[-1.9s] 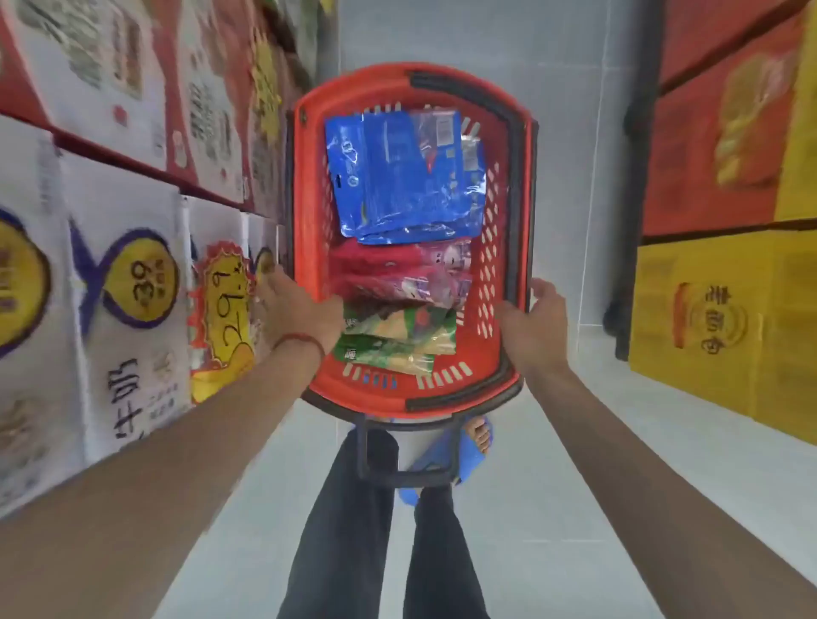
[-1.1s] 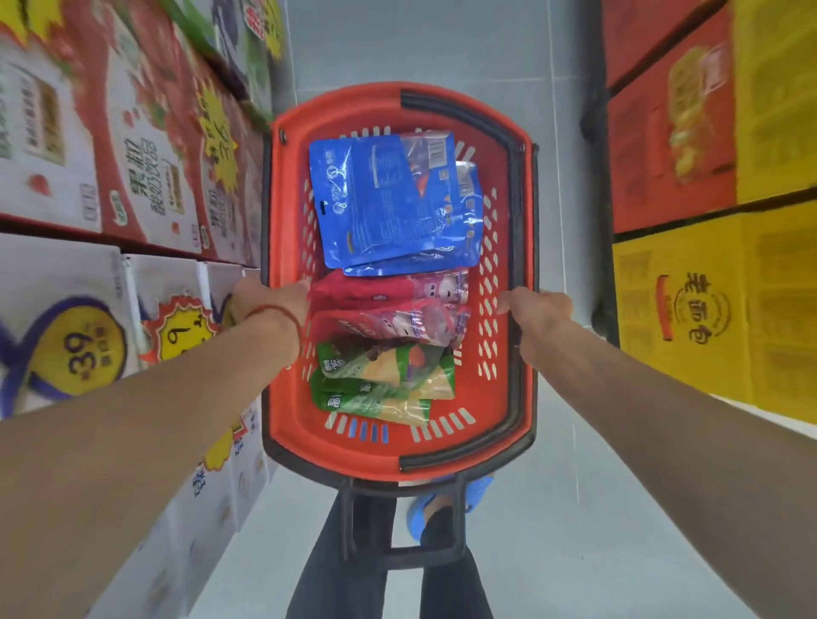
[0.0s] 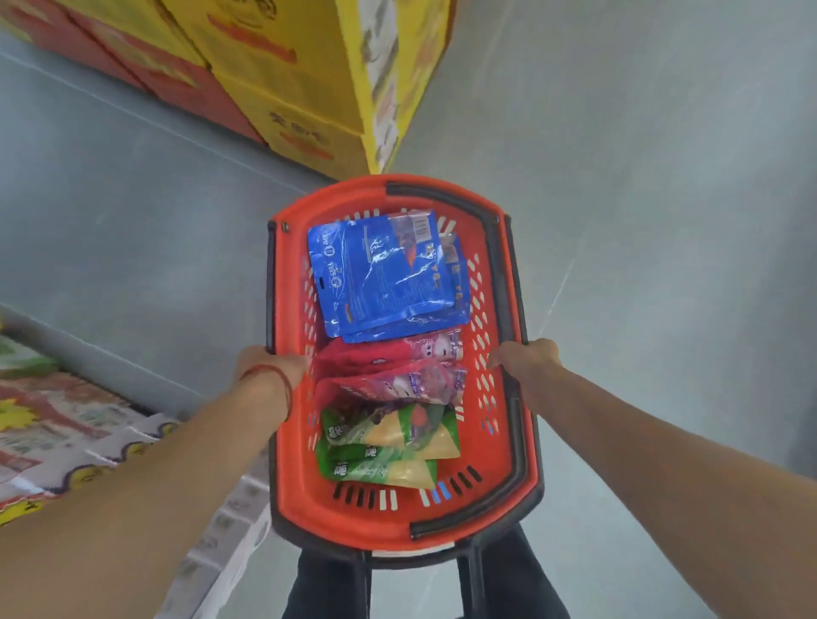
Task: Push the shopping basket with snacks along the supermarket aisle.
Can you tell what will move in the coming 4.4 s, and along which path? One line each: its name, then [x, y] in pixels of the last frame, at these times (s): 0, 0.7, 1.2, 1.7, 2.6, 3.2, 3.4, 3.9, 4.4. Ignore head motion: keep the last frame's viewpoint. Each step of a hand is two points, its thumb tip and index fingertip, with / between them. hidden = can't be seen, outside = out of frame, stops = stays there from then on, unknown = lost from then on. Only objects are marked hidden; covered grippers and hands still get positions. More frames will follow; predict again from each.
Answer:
red shopping basket: [402, 366] [742, 466] outside outside outside outside outside outside outside
left hand: [314, 357]/[288, 363] [753, 360]/[686, 297] outside outside outside outside outside outside outside
right hand: [485, 357]/[507, 359] outside outside outside outside outside outside outside outside

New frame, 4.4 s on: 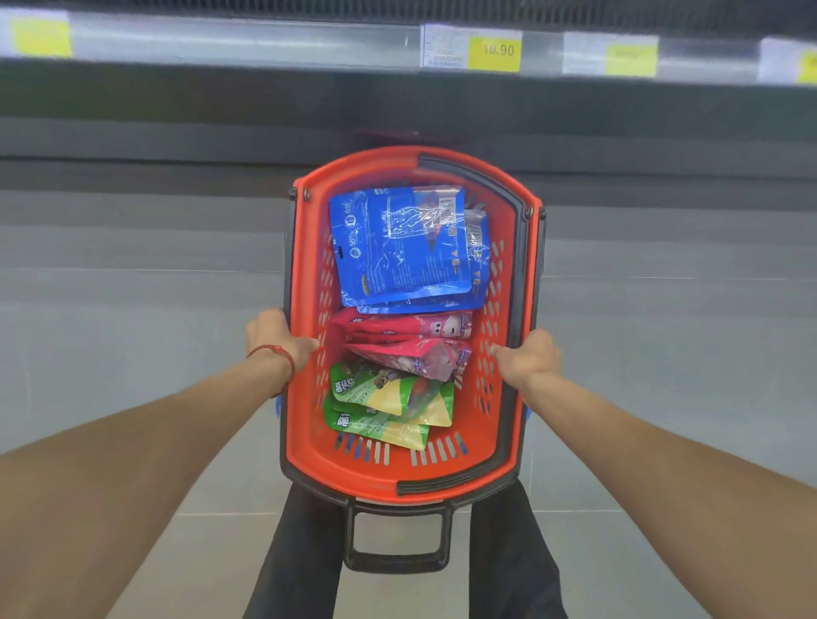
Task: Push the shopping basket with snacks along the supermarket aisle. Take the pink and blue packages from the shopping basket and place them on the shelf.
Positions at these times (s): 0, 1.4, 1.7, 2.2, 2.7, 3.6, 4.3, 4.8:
pink cheese stick pouch: [406, 356] [406, 356] [406, 356] [406, 356] [406, 356] [440, 338] [452, 317] [473, 318]
blue cheese stick pouch: [401, 244] [401, 244] [401, 244] [401, 244] [401, 244] [407, 264] [457, 220] [460, 217]
left hand: [318, 341]/[293, 333] [421, 554]/[393, 539] [543, 499]/[506, 489] [595, 459]/[565, 445] [434, 402]/[442, 387] [429, 327]/[439, 321] [466, 307]/[441, 314] [466, 306]/[452, 312]
right hand: [492, 343]/[516, 349] [527, 478]/[514, 454] [616, 403]/[584, 395] [660, 313]/[625, 317] [462, 302]/[426, 280] [437, 277]/[403, 266] [488, 215]/[467, 227] [483, 256]/[454, 199]

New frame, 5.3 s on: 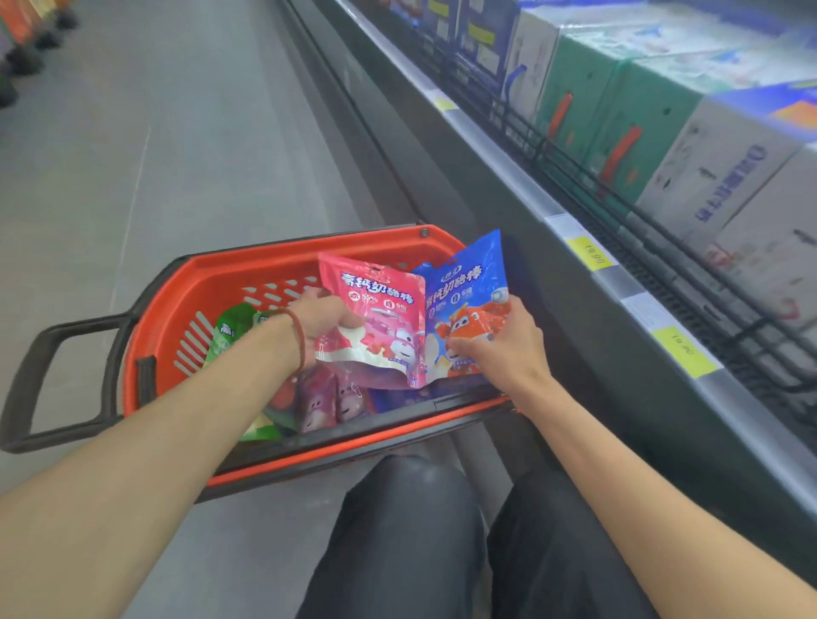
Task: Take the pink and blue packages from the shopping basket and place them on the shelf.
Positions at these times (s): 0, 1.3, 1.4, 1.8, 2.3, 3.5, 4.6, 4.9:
pink cheese stick pouch: [371, 322] outside hidden hidden hidden hidden hidden hidden
left hand: [362, 328]/[356, 309] outside outside unknown

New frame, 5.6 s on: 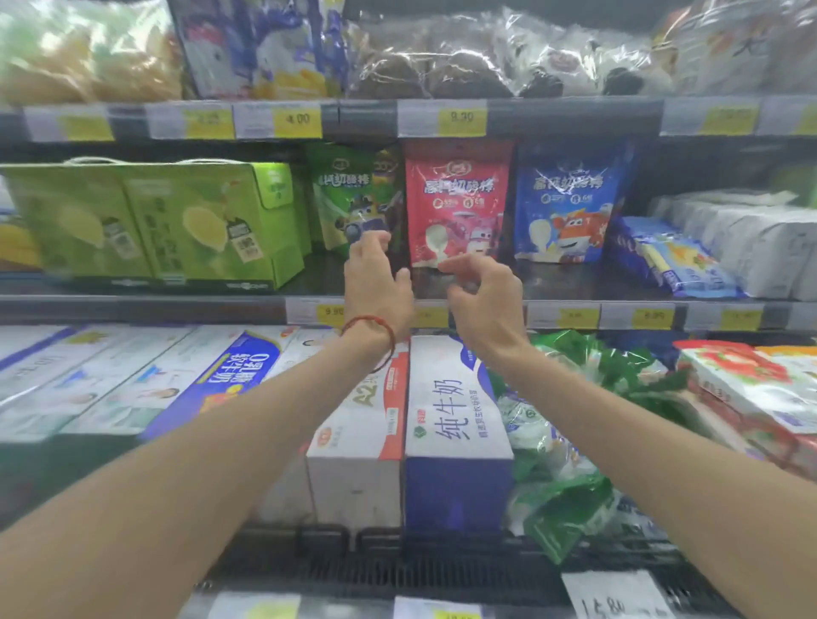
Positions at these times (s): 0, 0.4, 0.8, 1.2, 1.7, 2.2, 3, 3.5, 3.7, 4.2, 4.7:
pink cheese stick pouch: hidden hidden outside outside outside outside outside outside outside outside [64, 572]
blue cheese stick pouch: hidden outside outside outside outside outside outside outside outside outside [330, 435]
left hand: [401, 268]/[386, 238] [168, 449]/[175, 412] outside outside outside outside outside outside outside outside [109, 522]/[51, 542]
right hand: [457, 290]/[437, 268] [235, 477]/[207, 463] outside outside outside outside outside outside outside outside [352, 487]/[381, 446]

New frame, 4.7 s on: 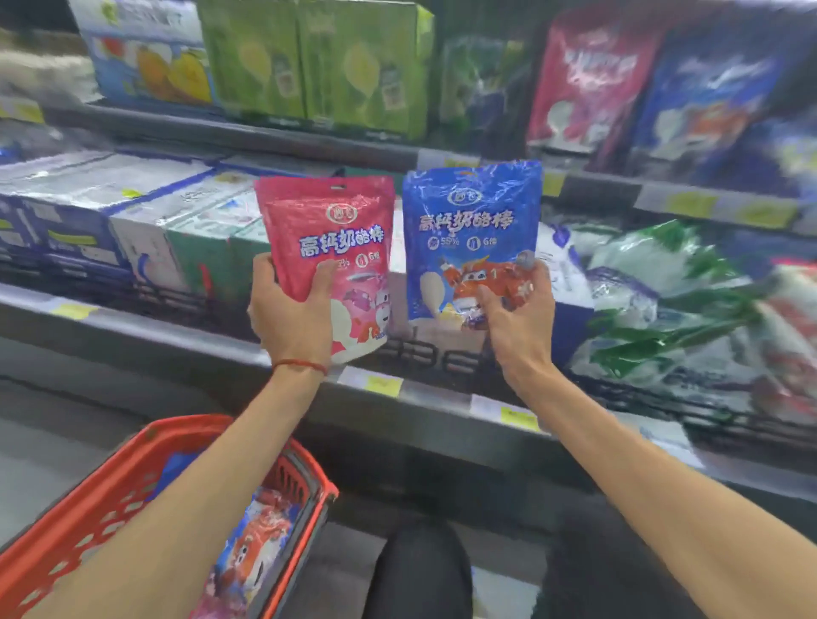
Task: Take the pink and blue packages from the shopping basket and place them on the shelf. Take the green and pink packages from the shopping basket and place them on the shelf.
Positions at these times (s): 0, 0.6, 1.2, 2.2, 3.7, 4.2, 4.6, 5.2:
pink cheese stick pouch: [329, 265] [556, 110] [598, 85] [590, 84] [577, 97] stops
blue cheese stick pouch: [471, 245] [702, 116] [727, 101] [735, 99] [722, 99] stops
left hand: [336, 257]/[302, 261] [567, 98]/[531, 94] [615, 69]/[585, 66] [597, 137]/[545, 63] [593, 119]/[572, 65] [386, 198]/[377, 159] [178, 360]/[168, 325] outside
right hand: [477, 291]/[508, 262] [692, 154]/[728, 140] [715, 138]/[743, 118] [732, 155]/outside [648, 124]/[674, 97] [432, 216]/[422, 194] [248, 361]/[231, 345] outside/[183, 583]

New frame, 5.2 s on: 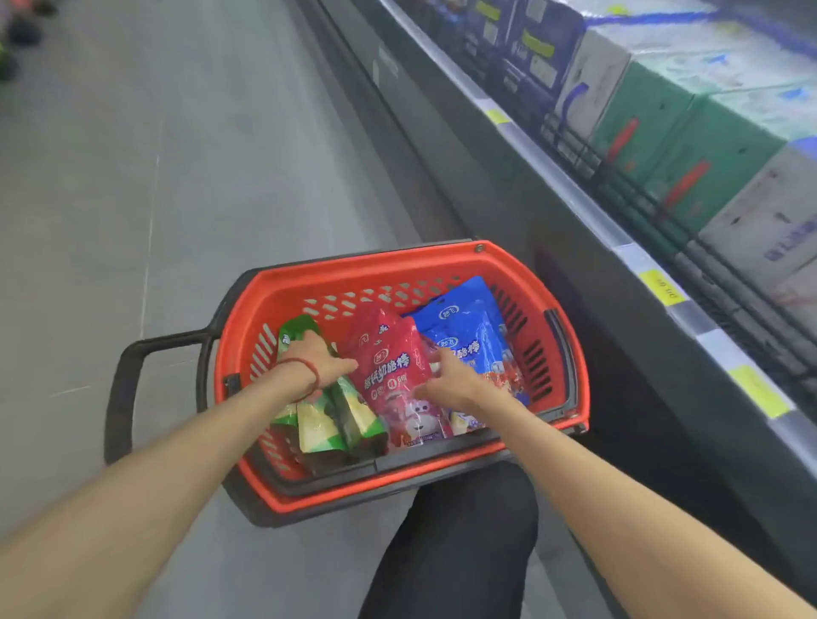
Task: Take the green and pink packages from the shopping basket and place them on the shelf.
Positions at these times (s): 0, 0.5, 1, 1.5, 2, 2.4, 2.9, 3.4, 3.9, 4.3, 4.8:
green cheese stick pouch: [347, 402] [345, 396] [402, 305] [616, 165] outside outside outside hidden outside outside outside
pink cheese stick pouch: [393, 376] [394, 372] [473, 290] [780, 179] outside hidden hidden hidden hidden hidden hidden
left hand: [353, 363]/[309, 346] [359, 402]/[329, 377] [396, 307]/[396, 306] [602, 195]/[605, 165] outside outside outside outside outside outside outside
right hand: [413, 395]/[429, 367] [410, 418]/[421, 386] [537, 323]/[507, 303] outside outside unknown

